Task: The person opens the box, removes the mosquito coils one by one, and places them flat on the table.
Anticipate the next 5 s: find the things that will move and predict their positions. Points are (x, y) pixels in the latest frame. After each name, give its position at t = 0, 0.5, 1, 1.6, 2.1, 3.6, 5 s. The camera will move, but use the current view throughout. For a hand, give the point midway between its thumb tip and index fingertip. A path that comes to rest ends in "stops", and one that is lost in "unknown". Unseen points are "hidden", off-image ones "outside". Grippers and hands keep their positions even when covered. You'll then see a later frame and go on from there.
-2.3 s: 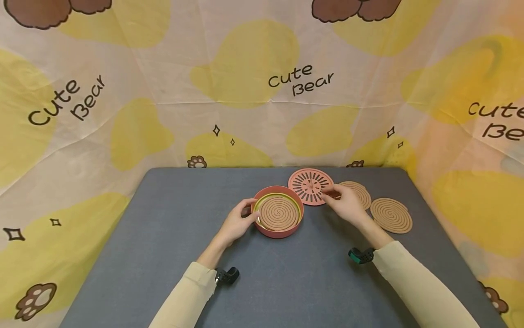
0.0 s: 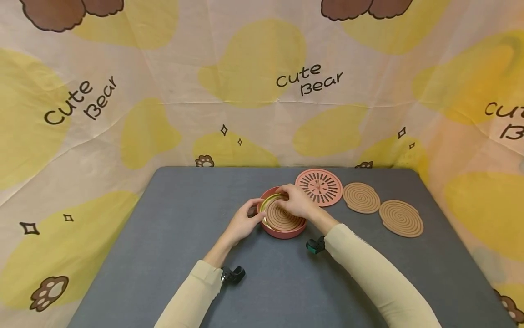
tan spiral mosquito coil: (284, 216) (284, 216) (283, 216) (283, 215) (285, 214) (296, 207) (354, 223)
right hand: (272, 198) (269, 205) (269, 206) (270, 204) (274, 201) (296, 192) (358, 207)

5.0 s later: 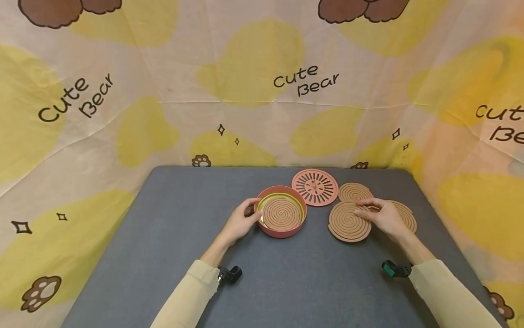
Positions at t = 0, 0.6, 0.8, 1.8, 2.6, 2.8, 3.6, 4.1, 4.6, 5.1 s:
right hand: (353, 207) (354, 215) (354, 215) (350, 211) (337, 206) (330, 205) (305, 206) (299, 206) stops

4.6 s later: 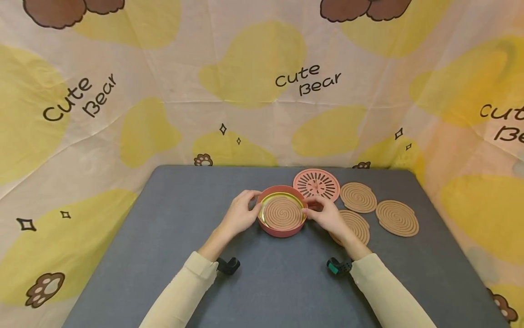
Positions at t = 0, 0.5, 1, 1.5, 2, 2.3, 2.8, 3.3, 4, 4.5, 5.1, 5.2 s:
tan spiral mosquito coil: (283, 213) (283, 213) (283, 213) (283, 213) (284, 214) (284, 213) (284, 212) (283, 208) (274, 197) (253, 192) (224, 191) (219, 192)
left hand: (260, 200) (276, 195) (284, 197) (284, 199) (284, 201) (285, 199) (283, 199) (284, 196) (272, 185) (248, 179) (218, 178) (213, 178)

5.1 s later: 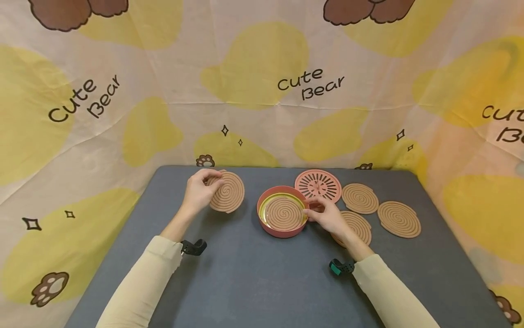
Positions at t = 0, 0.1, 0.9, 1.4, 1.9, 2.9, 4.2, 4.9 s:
tan spiral mosquito coil: (226, 191) (221, 192) (193, 201) (193, 206) stops
left hand: (220, 179) (215, 179) (184, 189) (182, 197) (181, 199) (228, 190) (274, 196) (281, 201)

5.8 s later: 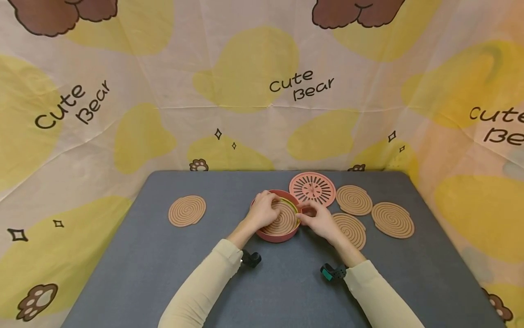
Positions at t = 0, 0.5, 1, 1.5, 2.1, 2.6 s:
tan spiral mosquito coil: (278, 219) (277, 218) (278, 216) (274, 210) (257, 196) (234, 190)
left hand: (278, 206) (277, 202) (277, 200) (274, 192) (252, 178) (225, 172)

